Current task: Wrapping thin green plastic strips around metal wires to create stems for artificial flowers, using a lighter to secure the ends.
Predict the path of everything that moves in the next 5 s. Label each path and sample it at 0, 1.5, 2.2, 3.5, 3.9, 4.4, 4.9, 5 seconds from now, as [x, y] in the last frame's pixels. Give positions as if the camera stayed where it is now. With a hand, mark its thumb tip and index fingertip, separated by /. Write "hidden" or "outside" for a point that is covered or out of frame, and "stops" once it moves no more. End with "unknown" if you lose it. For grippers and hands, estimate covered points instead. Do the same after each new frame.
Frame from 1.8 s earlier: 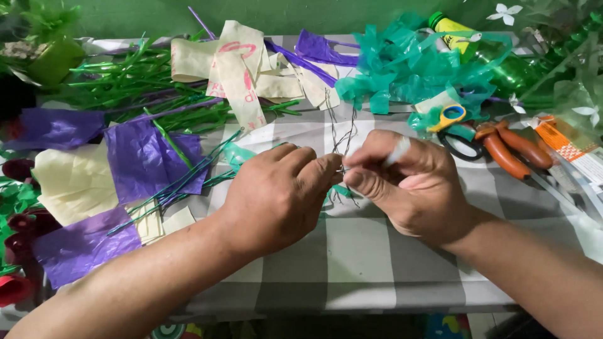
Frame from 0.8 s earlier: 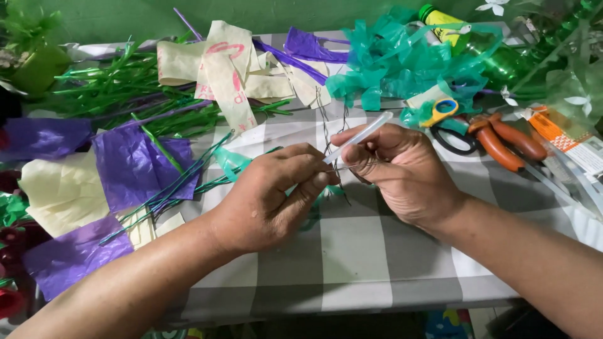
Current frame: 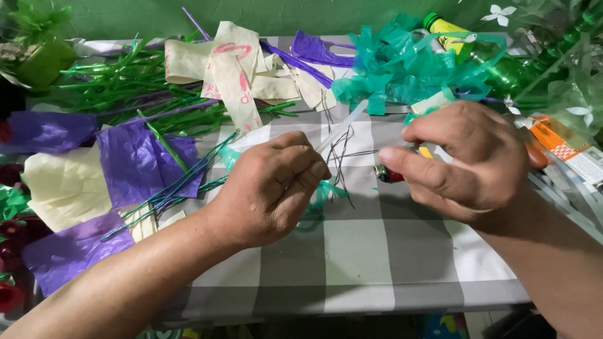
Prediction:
translucent hot glue stick: [334, 135] [330, 142] [341, 128] [320, 113] [323, 116] [331, 120] [325, 129] [327, 133]
thin dark wire with looped tip: [351, 154] hidden [341, 171] [334, 151] [339, 157] [342, 163] [340, 153] [341, 155]
left hand: [322, 166]/[314, 184] [312, 170]/[288, 192] [310, 156]/[281, 171] [298, 153]/[283, 170] [298, 157]/[294, 169] [299, 157]/[289, 171] [303, 158]/[285, 180] [304, 161]/[287, 183]
right hand: [407, 149]/[384, 153] [398, 148]/[386, 166] [382, 166]/[383, 180] [372, 155]/[388, 132] [385, 164]/[383, 154] [386, 156]/[384, 170] [373, 155]/[385, 148] [385, 148]/[385, 150]

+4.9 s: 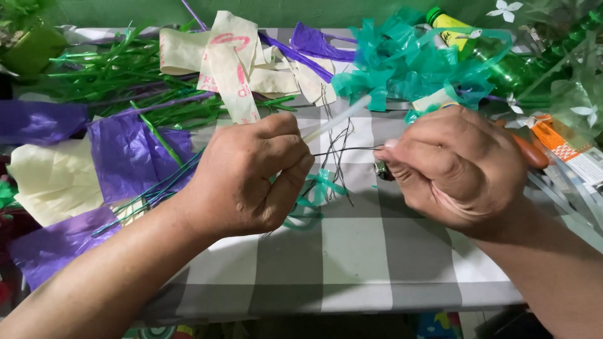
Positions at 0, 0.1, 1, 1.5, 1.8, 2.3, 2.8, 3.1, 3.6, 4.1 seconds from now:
translucent hot glue stick: [329, 124] [331, 129] [342, 130] [339, 129] [339, 124] [342, 130] [343, 133] [335, 117] [332, 127] [329, 120]
thin dark wire with looped tip: [344, 150] [345, 151] [356, 164] [354, 163] [352, 163] [355, 166] [349, 172] [347, 165] [341, 161] [335, 153]
red lighter: [386, 170] [386, 170] [386, 170] [386, 170] [386, 170] [386, 170] [391, 165] [394, 163] [397, 160] [408, 113]
left hand: [305, 154]/[286, 176] [307, 157]/[288, 179] [316, 165]/[294, 186] [317, 163]/[302, 181] [314, 161]/[294, 180] [312, 169]/[308, 180] [315, 170]/[307, 182] [313, 159]/[309, 162] [309, 164]/[305, 166] [309, 160]/[300, 160]
right hand: [378, 152]/[391, 146] [391, 145]/[391, 147] [397, 162]/[401, 161] [401, 158]/[402, 171] [402, 158]/[399, 169] [402, 162]/[402, 162] [384, 169]/[379, 170] [379, 175]/[390, 164] [406, 166]/[399, 164] [420, 91]/[398, 110]

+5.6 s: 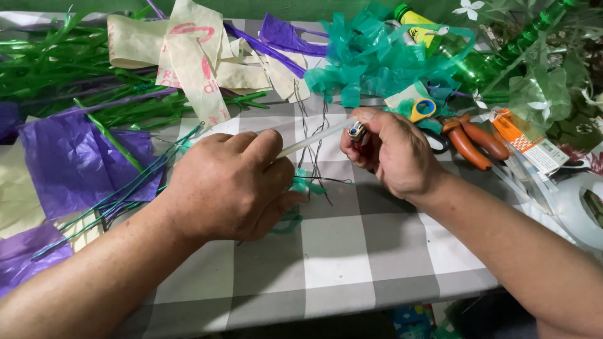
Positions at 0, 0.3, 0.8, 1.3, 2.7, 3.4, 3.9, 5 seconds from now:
translucent hot glue stick: [309, 141] [309, 142] [307, 140] [306, 139] [306, 144] [307, 143] [305, 140] [294, 108]
thin dark wire with looped tip: [318, 178] [318, 179] [318, 179] [317, 180] [319, 183] [318, 182] [317, 180] [306, 151]
red lighter: [360, 137] [360, 136] [359, 137] [359, 139] [356, 135] [357, 135] [361, 136] [343, 136]
left hand: [303, 193]/[272, 175] [304, 197]/[270, 176] [303, 196]/[271, 176] [312, 211]/[270, 178] [311, 210]/[269, 181] [308, 208]/[268, 180] [307, 203]/[266, 180] [277, 163]/[263, 160]
right hand: [370, 117]/[353, 145] [370, 114]/[351, 141] [369, 114]/[350, 145] [367, 115]/[353, 145] [365, 118]/[349, 142] [367, 116]/[354, 138] [368, 111]/[362, 130] [331, 148]/[337, 137]

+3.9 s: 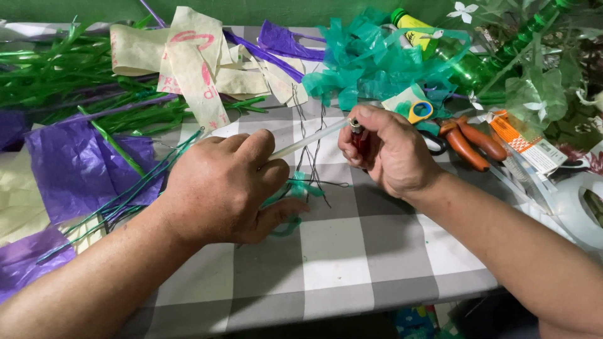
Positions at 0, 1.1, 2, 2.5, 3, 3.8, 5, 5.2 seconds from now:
translucent hot glue stick: [302, 143] [284, 111] [368, 126] [344, 157] [352, 155] [341, 142] [376, 120] [363, 113]
thin dark wire with looped tip: [315, 182] [302, 154] [297, 137] [293, 127] [298, 131] [295, 122] [305, 138] [304, 132]
red lighter: [358, 138] [340, 138] [350, 147] stops
left hand: [305, 205]/[265, 182] [275, 166]/[261, 163] [268, 148]/[266, 162] [271, 146]/[275, 137] [274, 152]/[276, 151] [250, 131]/[254, 130] [264, 141]/[261, 146] [262, 136]/[256, 143]
right hand: [364, 114]/[359, 132] [329, 150]/[335, 140] [374, 127]/[370, 123] [342, 152]/[340, 154] [343, 152]/[343, 155] [353, 144]/[355, 151] [382, 109]/[370, 114] [370, 117]/[369, 111]

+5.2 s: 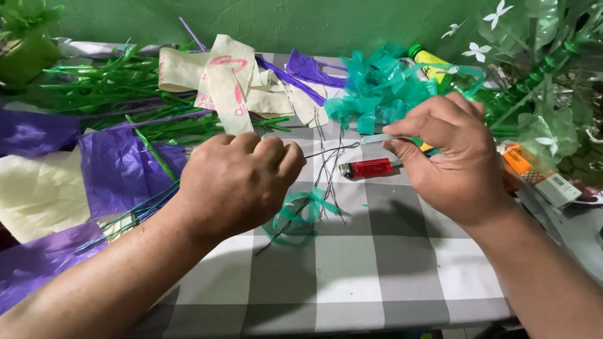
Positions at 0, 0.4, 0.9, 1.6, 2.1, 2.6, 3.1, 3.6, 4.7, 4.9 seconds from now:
translucent hot glue stick: [386, 137] [385, 145] [382, 147] [453, 125] [451, 165] [418, 168] stops
thin dark wire with looped tip: [326, 152] [329, 156] [330, 154] [302, 135] [315, 153] [317, 169] [327, 159] stops
long thin dark wire: [322, 147] [322, 147] [322, 147] [322, 147] [322, 147] [322, 147] [322, 147] [322, 147] [427, 174] [408, 172]
thin green plastic strip: [299, 212] [299, 212] [299, 212] [299, 212] [299, 212] [299, 212] [299, 212] [299, 212] [374, 248] [365, 246]
left hand: [287, 152]/[281, 158] [287, 158]/[284, 165] [284, 159]/[283, 169] [285, 146]/[282, 146] [290, 162]/[298, 147] [311, 188]/[309, 156] [305, 174]/[303, 133] [311, 181]/[304, 115] [333, 216]/[342, 183] [330, 208]/[327, 202]
right hand: [387, 141]/[386, 137] [376, 149]/[373, 144] [380, 148]/[371, 148] [434, 124]/[438, 118] [433, 169]/[446, 174] [416, 171]/[428, 174] [374, 163]/[382, 161] [333, 200]/[333, 184] [445, 114]/[442, 127] [423, 127]/[417, 137]

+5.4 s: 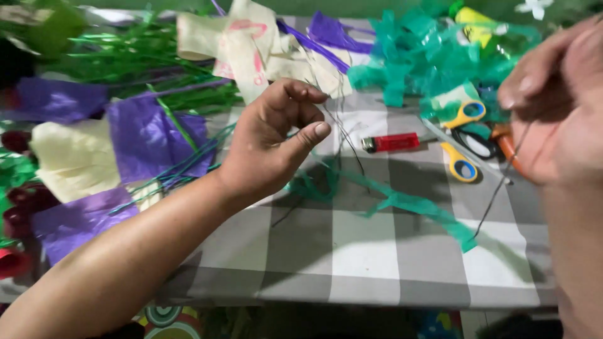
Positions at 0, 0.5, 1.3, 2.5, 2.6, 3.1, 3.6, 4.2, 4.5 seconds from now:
long thin dark wire: [521, 141] [480, 141] [413, 140] [372, 142] [376, 141] [376, 143] [374, 145] [371, 155] [370, 157]
thin green plastic strip: [386, 196] [333, 198] [318, 203] [315, 198] [315, 197] [315, 197] [314, 198] [314, 202] [320, 208]
left hand: [326, 126]/[320, 108] [304, 95]/[292, 77] [306, 132]/[353, 107] [338, 131]/[338, 142] [338, 131]/[337, 144] [342, 136]/[340, 142] [341, 146]/[338, 135] [347, 152]/[347, 150] [351, 159]/[352, 161]
right hand: [568, 38]/[545, 64] [517, 75]/[505, 84] [363, 170]/[363, 146] [384, 149]/[380, 165] [387, 146]/[385, 164] [383, 146]/[380, 160] [379, 153]/[384, 164] [379, 161]/[373, 161] [378, 155]/[372, 184]

